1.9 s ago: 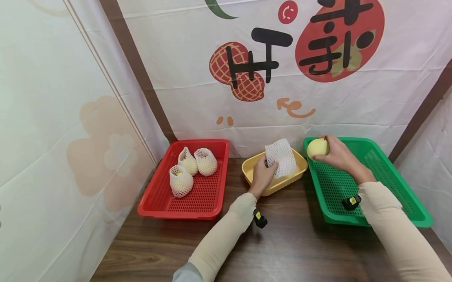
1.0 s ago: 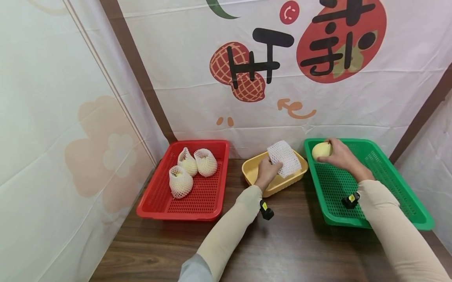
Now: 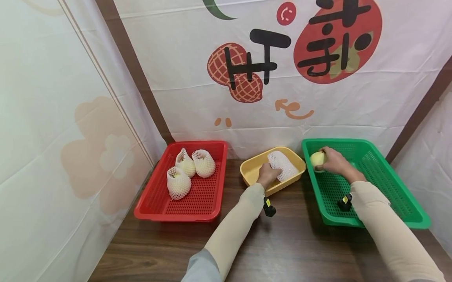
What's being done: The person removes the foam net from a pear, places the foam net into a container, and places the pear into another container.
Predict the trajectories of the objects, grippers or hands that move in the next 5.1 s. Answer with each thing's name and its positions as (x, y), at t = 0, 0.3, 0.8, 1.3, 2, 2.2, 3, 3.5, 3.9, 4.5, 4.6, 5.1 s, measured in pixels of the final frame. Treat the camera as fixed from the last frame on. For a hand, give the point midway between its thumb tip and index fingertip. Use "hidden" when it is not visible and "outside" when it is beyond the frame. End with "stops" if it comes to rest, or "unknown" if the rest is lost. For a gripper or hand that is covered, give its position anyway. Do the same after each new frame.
left hand: (270, 169) (269, 171) (269, 171) (269, 173) (265, 173) (264, 172) (266, 163) (261, 158) (258, 158) (255, 161) (254, 161) (246, 161)
right hand: (307, 159) (307, 160) (308, 162) (309, 162) (308, 158) (308, 157) (304, 154) (297, 156) (292, 160) (281, 168) (279, 169) (267, 175)

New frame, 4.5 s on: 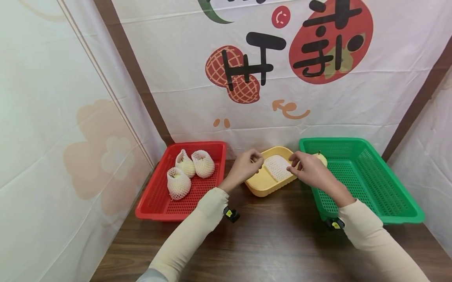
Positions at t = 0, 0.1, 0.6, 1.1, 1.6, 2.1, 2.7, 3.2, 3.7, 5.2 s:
left hand: (253, 160) (252, 160) (244, 161) (235, 158) (223, 155) (213, 153) (208, 154) (205, 151) (203, 153) (201, 161)
right hand: (279, 166) (277, 168) (265, 174) (251, 178) (242, 177) (232, 177) (225, 176) (221, 175) (217, 177) (211, 178)

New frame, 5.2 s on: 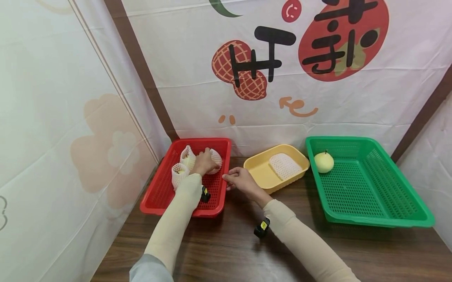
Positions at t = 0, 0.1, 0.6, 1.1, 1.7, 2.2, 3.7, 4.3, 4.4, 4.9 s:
yellow pear: (213, 161) (213, 161) (214, 162) (215, 163) (214, 163) (215, 163) (216, 158) (219, 158) (219, 158) (223, 160)
white foam net: (214, 161) (214, 160) (216, 161) (216, 162) (216, 163) (217, 163) (218, 158) (221, 158) (221, 158) (225, 159)
left hand: (206, 158) (206, 158) (208, 160) (209, 160) (209, 160) (210, 158) (207, 152) (210, 153) (210, 153) (214, 153)
right hand: (216, 175) (215, 175) (215, 175) (215, 175) (215, 175) (215, 175) (216, 175) (217, 174) (218, 173) (224, 169)

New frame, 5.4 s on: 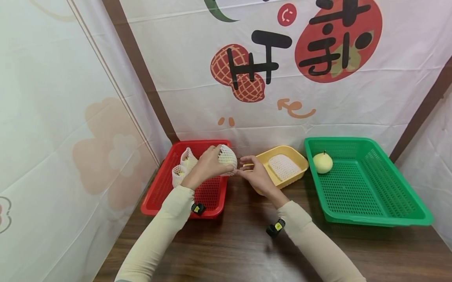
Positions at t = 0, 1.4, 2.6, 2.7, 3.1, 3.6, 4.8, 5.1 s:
yellow pear: (227, 161) (240, 165) (251, 172) (251, 172) (256, 178) (262, 187) (267, 207) (267, 208)
white foam net: (227, 159) (240, 163) (251, 170) (252, 171) (256, 176) (262, 186) (267, 207) (267, 208)
left hand: (219, 156) (232, 163) (243, 172) (244, 173) (248, 179) (253, 188) (260, 208) (259, 209)
right hand: (228, 165) (238, 172) (251, 176) (252, 177) (257, 183) (261, 193) (266, 211) (266, 213)

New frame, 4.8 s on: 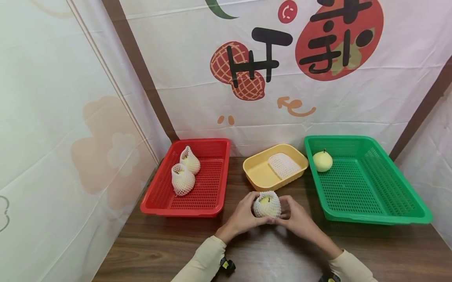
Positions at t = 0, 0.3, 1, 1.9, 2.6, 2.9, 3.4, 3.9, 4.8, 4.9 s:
white foam net: (267, 206) (267, 207) (267, 208) (268, 211) (267, 213) (266, 213) (264, 213) stops
right hand: (266, 209) (266, 211) (265, 211) (261, 196) (254, 201) (256, 205) (256, 210) stops

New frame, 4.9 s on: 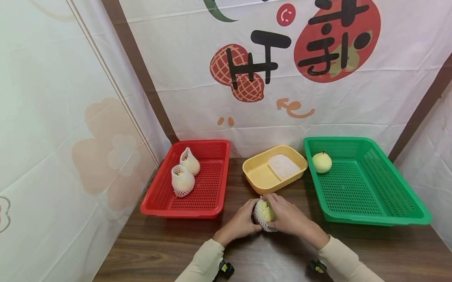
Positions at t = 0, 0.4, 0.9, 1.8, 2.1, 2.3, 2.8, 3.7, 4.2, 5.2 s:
yellow pear: (267, 213) (267, 212) (267, 208) (268, 204) (268, 203) (268, 202) (270, 199) (273, 194) (278, 186) (289, 174)
white foam net: (262, 216) (261, 216) (261, 213) (260, 208) (259, 208) (259, 208) (262, 209) (265, 209) (265, 205) (262, 195)
left hand: (254, 213) (253, 213) (254, 210) (251, 208) (250, 209) (250, 208) (251, 207) (252, 207) (250, 205) (247, 200)
right hand: (256, 212) (255, 212) (255, 208) (256, 203) (256, 202) (256, 201) (258, 198) (261, 192) (266, 184) (276, 172)

